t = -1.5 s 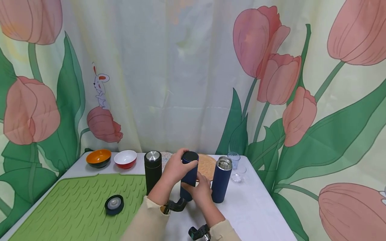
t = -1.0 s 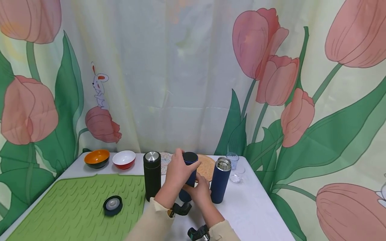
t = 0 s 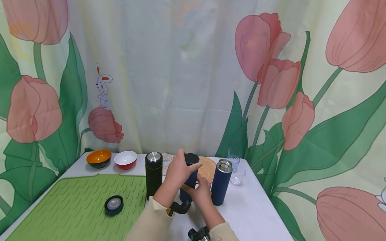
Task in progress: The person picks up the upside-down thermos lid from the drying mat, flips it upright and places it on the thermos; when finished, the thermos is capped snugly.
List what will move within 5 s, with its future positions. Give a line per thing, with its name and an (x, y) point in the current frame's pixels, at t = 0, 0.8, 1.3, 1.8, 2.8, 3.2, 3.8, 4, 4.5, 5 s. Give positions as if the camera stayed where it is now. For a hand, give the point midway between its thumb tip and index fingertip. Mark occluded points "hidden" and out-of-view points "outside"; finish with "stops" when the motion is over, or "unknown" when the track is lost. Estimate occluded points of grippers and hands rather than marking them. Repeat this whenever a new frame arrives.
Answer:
left hand: (195, 160) (196, 161) (195, 160) (195, 161) (197, 163) (195, 164) (160, 193) (134, 189) (116, 205) (119, 204)

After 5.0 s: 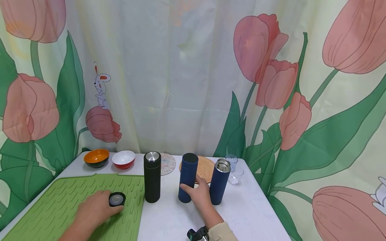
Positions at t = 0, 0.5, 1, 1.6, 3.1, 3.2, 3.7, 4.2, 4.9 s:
navy thermos lid with silver top: (117, 200) (127, 197) (134, 197) (145, 196) (175, 191) (177, 190) (184, 193) stops
left hand: (117, 204) (129, 201) (136, 199) (149, 198) (178, 194) (179, 193) (187, 196) (186, 193) (185, 192)
right hand: (187, 179) (188, 179) (188, 179) (187, 179) (192, 195) (192, 195) (185, 195) (187, 190) (189, 193)

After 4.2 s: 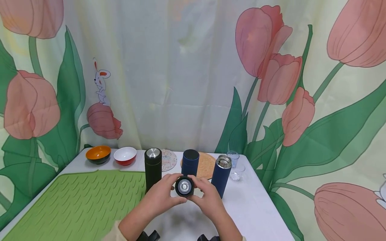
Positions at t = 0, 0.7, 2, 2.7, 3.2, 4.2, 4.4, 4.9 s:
navy thermos lid with silver top: (185, 187) (185, 189) (186, 185) (190, 186) (212, 178) (225, 158) stops
left hand: (187, 190) (186, 188) (191, 186) (194, 187) (216, 178) (228, 159) stops
right hand: (188, 187) (190, 190) (193, 183) (226, 173) (226, 176) (223, 175) stops

